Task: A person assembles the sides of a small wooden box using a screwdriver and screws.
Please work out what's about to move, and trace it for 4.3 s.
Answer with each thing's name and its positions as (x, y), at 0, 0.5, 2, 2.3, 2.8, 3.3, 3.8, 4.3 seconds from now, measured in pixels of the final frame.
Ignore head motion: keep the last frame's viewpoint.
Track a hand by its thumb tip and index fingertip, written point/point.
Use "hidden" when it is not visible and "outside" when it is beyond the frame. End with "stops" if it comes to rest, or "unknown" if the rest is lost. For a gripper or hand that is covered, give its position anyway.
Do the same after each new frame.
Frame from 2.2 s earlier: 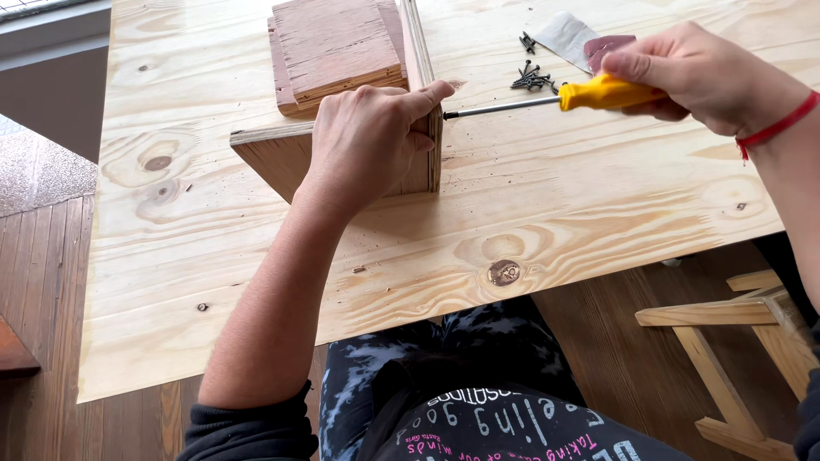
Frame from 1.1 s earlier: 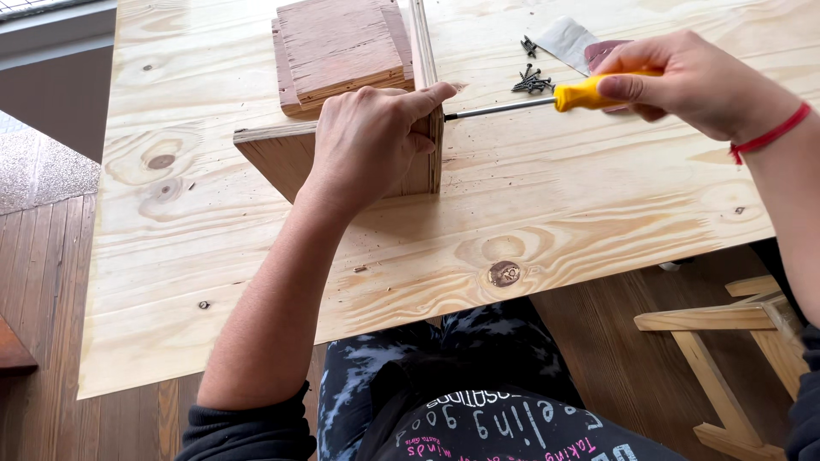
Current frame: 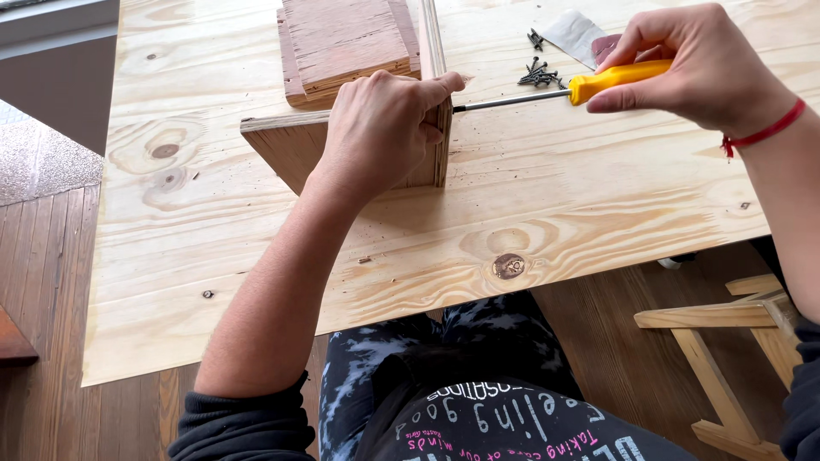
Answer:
yellow-handled screwdriver: (577, 91) (614, 61) (570, 125) stops
left hand: (431, 133)/(460, 74) (432, 131)/(463, 73) (413, 125)/(457, 84) (423, 126)/(458, 79) (419, 123)/(458, 80) (413, 124)/(455, 81) (409, 124)/(459, 78) (415, 119)/(458, 76)
right hand: (596, 112)/(612, 79) (623, 77)/(636, 56) (466, 148)/(473, 144) (463, 151)/(468, 147) (464, 141)/(465, 140) (462, 131)/(481, 166) (466, 149)/(486, 167) (460, 135)/(479, 165)

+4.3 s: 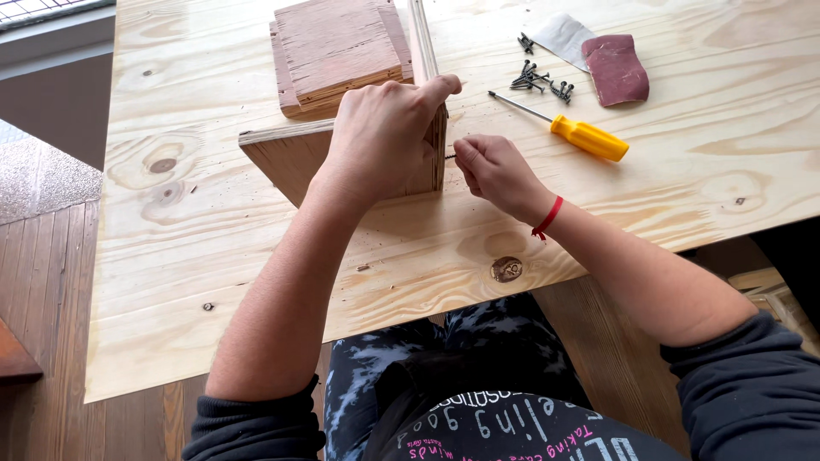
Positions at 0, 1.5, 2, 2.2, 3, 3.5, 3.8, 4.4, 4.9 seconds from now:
yellow-handled screwdriver: (562, 127) (562, 127) (567, 125) (580, 134) (555, 137) stops
left hand: (409, 127)/(449, 84) (430, 135)/(448, 89) (407, 138)/(447, 92) (403, 132)/(442, 107) (407, 137)/(437, 112) (401, 136)/(438, 113) (397, 137)/(436, 113) (397, 138)/(436, 114) (407, 136)/(439, 113)
right hand: (454, 142)/(474, 170) (454, 151)/(476, 173) (577, 141)/(575, 117) (601, 142)/(589, 118) (579, 144)/(584, 116) (575, 162)/(571, 128) (579, 172)/(583, 121) (576, 163)/(580, 133) (576, 134)/(572, 136)

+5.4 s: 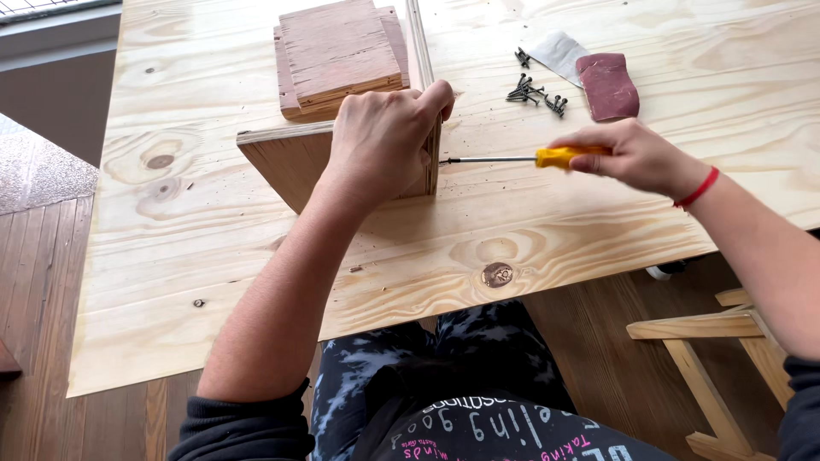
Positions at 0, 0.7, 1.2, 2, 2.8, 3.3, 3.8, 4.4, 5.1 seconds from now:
yellow-handled screwdriver: (542, 158) (540, 153) (537, 155) (537, 138) (533, 146) (530, 142) (531, 143) stops
left hand: (393, 141)/(433, 116) (395, 140)/(432, 116) (394, 136)/(432, 115) (394, 134)/(430, 116) (418, 157)/(430, 115) (406, 143)/(429, 116) (420, 146)/(428, 114) (408, 140)/(429, 113) (405, 136)/(428, 114)
right hand: (572, 165)/(549, 146) (556, 153)/(546, 158) (565, 162)/(539, 159) (558, 144)/(555, 118) (549, 167)/(547, 133) (546, 156)/(549, 135) (547, 163)/(562, 124) (537, 170)/(547, 128) (550, 161)/(538, 155)

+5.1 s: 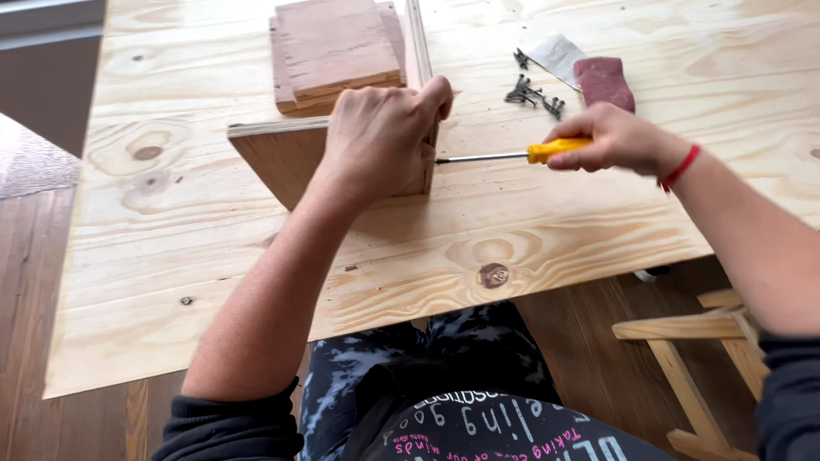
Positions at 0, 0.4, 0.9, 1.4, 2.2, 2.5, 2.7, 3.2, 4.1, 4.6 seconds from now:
yellow-handled screwdriver: (533, 154) (531, 155) (531, 155) (530, 150) (529, 148) (531, 151) (527, 154) (527, 147) (525, 161) (552, 124)
left hand: (408, 137)/(432, 116) (421, 148)/(431, 114) (415, 143)/(433, 117) (419, 143)/(431, 115) (420, 145)/(432, 112) (423, 149)/(431, 114) (422, 147)/(433, 115) (421, 143)/(431, 110) (418, 143)/(433, 114) (425, 148)/(434, 114)
right hand: (551, 166)/(539, 160) (541, 151)/(536, 153) (551, 165)/(543, 160) (535, 150)/(535, 145) (533, 161)/(540, 147) (528, 159)/(535, 159) (525, 151)/(532, 164) (532, 166)/(542, 169) (526, 165)/(534, 181) (541, 96)/(545, 89)

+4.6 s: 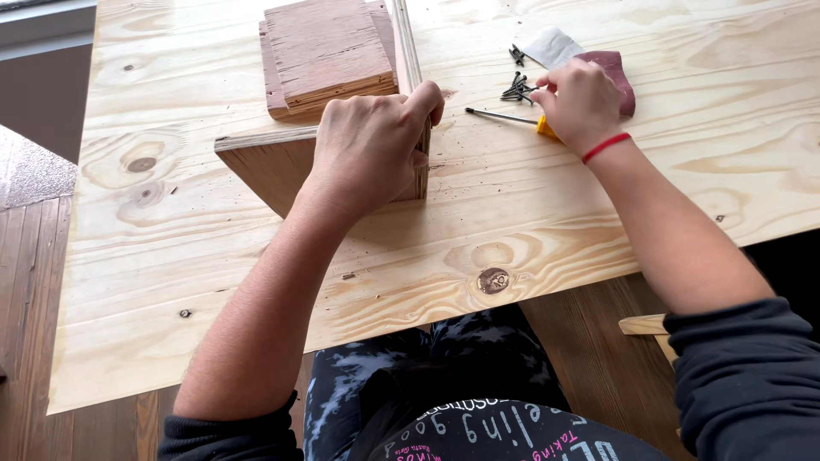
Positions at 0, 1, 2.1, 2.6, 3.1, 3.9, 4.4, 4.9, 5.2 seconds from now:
black screw: (534, 88) (434, 188) stops
right hand: (536, 94)/(540, 87) (442, 186)/(444, 192) (445, 186)/(444, 192) (438, 182)/(449, 181) (439, 179)/(443, 192) (435, 196)/(445, 182) (429, 188)/(447, 183) (444, 174)/(457, 162) (556, 140)/(554, 116)

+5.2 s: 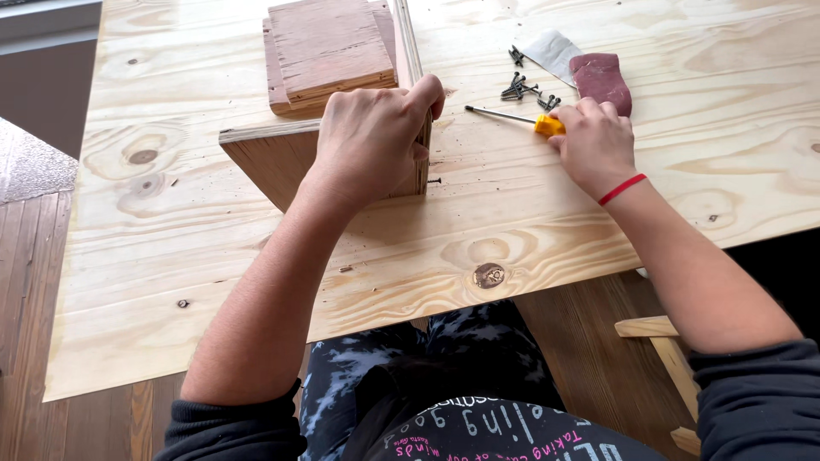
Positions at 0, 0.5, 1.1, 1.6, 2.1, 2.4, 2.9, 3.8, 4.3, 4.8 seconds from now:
yellow-handled screwdriver: (543, 124) (529, 170) (525, 170) stops
right hand: (554, 140)/(553, 116) (555, 177)/(537, 161) (547, 178)/(534, 160) (551, 169)/(543, 153) (531, 178)/(539, 145) (537, 176)/(544, 153) (533, 194)/(548, 152) (540, 171)/(542, 143) (540, 189)/(554, 143) (543, 179)/(559, 149)

